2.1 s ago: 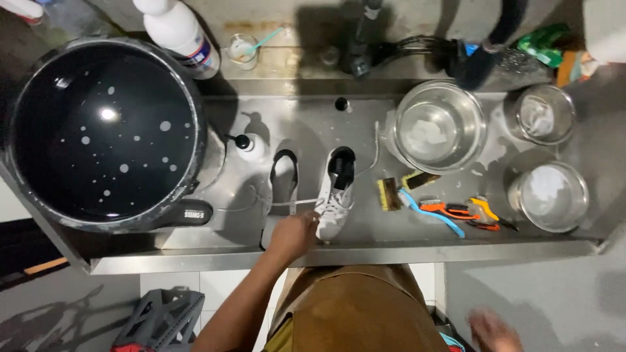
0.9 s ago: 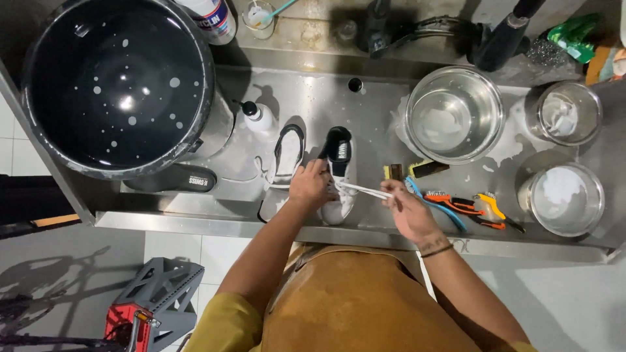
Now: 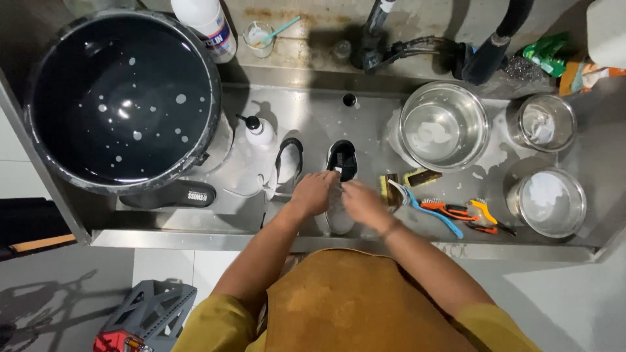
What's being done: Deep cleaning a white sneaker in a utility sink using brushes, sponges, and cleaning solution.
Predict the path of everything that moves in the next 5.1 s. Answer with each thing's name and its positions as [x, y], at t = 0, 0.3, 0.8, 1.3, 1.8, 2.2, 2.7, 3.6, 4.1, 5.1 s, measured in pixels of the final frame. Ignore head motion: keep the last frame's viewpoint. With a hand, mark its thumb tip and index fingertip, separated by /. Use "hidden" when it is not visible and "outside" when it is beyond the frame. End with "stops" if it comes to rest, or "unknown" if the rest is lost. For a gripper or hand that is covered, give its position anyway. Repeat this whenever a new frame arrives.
white sneaker with black lining: [340, 184] [343, 184] [347, 182] [338, 186] [332, 188] [333, 182] [335, 167] [340, 168] [340, 176] [341, 178]
white shoelace: [338, 192] [340, 192] [343, 191] [342, 196] [371, 201] [362, 224] [327, 184] [343, 182] [309, 187] [278, 199]
left hand: [326, 194]/[334, 180] [328, 187]/[333, 187] [336, 186]/[336, 191] [327, 189]/[326, 190] [317, 191]/[316, 194] [339, 200]/[334, 192] [308, 175]/[299, 161] [340, 183]/[336, 173] [267, 155]/[273, 159] [345, 209]/[342, 179]
right hand: [347, 198]/[343, 191] [345, 188]/[346, 195] [345, 190]/[345, 184] [357, 190]/[358, 173] [406, 192]/[406, 191] [339, 178]/[348, 167] [360, 170]/[360, 163] [359, 164]/[357, 155] [360, 169]/[357, 161] [349, 195]/[349, 189]

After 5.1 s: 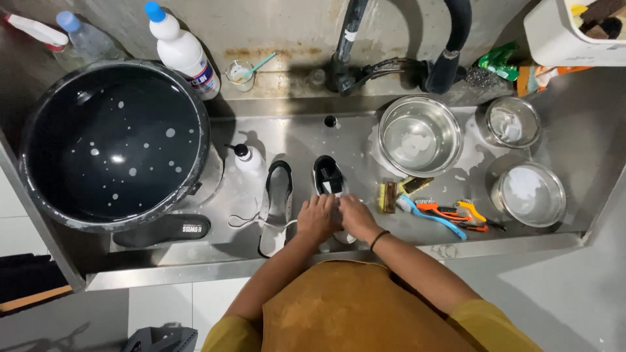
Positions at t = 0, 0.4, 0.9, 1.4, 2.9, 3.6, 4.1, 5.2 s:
white sneaker with black lining: [333, 196] [328, 197] [324, 197] [326, 196] [317, 198] [328, 187] [336, 178] [340, 196]
white shoelace: [274, 223] [272, 227] [323, 209] [328, 206] [342, 210] [335, 203] [315, 208] [302, 220]
left hand: [339, 225]/[333, 196] [331, 224]/[326, 195] [326, 229]/[321, 202] [321, 222]/[323, 200] [323, 212]/[319, 211] [331, 208]/[338, 205] [290, 221]/[295, 233] [263, 221]/[254, 236]
right hand: [342, 211]/[341, 205] [336, 204]/[331, 187] [330, 212]/[326, 179] [337, 209]/[334, 199] [344, 206]/[345, 199] [347, 177]/[348, 174] [360, 177]/[360, 170] [353, 196]/[353, 187]

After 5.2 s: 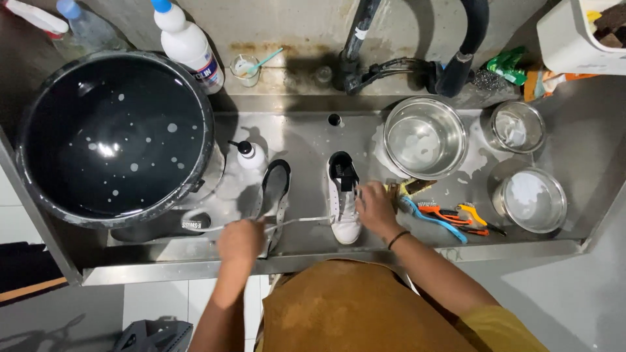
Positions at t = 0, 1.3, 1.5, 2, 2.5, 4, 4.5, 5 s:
white sneaker with black lining: [343, 198] [334, 192] [333, 196] [326, 203] [325, 201] [356, 186] [336, 189] [316, 181]
white shoelace: [305, 221] [359, 193] [338, 200] [365, 197] [339, 204] [369, 224] [354, 218] [348, 215]
left hand: [266, 222]/[256, 236] [319, 207]/[324, 202] [325, 209]/[330, 205] [312, 211]/[316, 210] [311, 214]/[312, 214] [368, 217]/[368, 194] [352, 219]/[348, 194] [335, 206]/[327, 183]
right hand: [356, 198]/[357, 189] [381, 178]/[388, 173] [350, 197]/[346, 193] [403, 166]/[396, 173] [353, 190]/[357, 190] [365, 235]/[377, 239] [341, 247]/[352, 247] [355, 248]/[366, 252]

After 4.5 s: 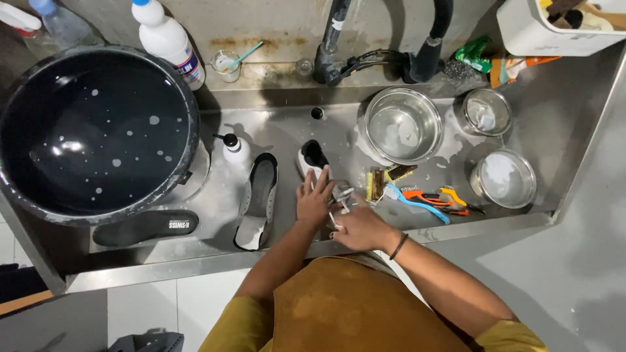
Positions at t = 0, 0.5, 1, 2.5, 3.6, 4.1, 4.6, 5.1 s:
white sneaker with black lining: [323, 178] [302, 173] [306, 175] [296, 176] [295, 173] [295, 177] [308, 182] [312, 177]
white shoelace: [342, 203] [336, 201] [343, 202] [328, 178] [319, 198] [303, 203] [303, 215] [284, 211]
left hand: [340, 206]/[334, 182] [322, 196]/[314, 174] [319, 199]/[315, 178] [296, 213]/[291, 197] [307, 197]/[307, 194] [298, 208]/[297, 210] [290, 224]/[293, 222] [248, 231]/[253, 239]
right hand: [331, 232]/[342, 232] [345, 231]/[355, 235] [383, 247]/[386, 252] [312, 197]/[307, 189] [313, 183]/[308, 164] [312, 180]/[311, 178] [327, 172]/[322, 170] [331, 168]/[328, 164]

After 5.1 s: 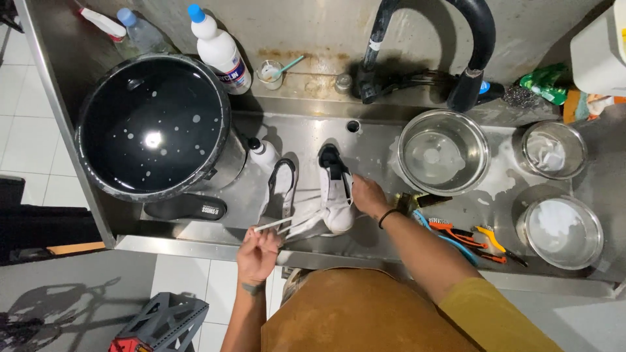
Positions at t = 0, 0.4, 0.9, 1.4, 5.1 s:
white shoelace: [296, 219] [288, 223] [276, 233] [252, 241] hidden
left hand: [259, 230]/[262, 239] [235, 238]/[238, 248] [226, 258]/[234, 259] [220, 238]/[231, 239] unknown
right hand: [355, 185]/[354, 179] [353, 190]/[354, 194] [352, 187]/[351, 188] [351, 188]/[353, 189] unknown

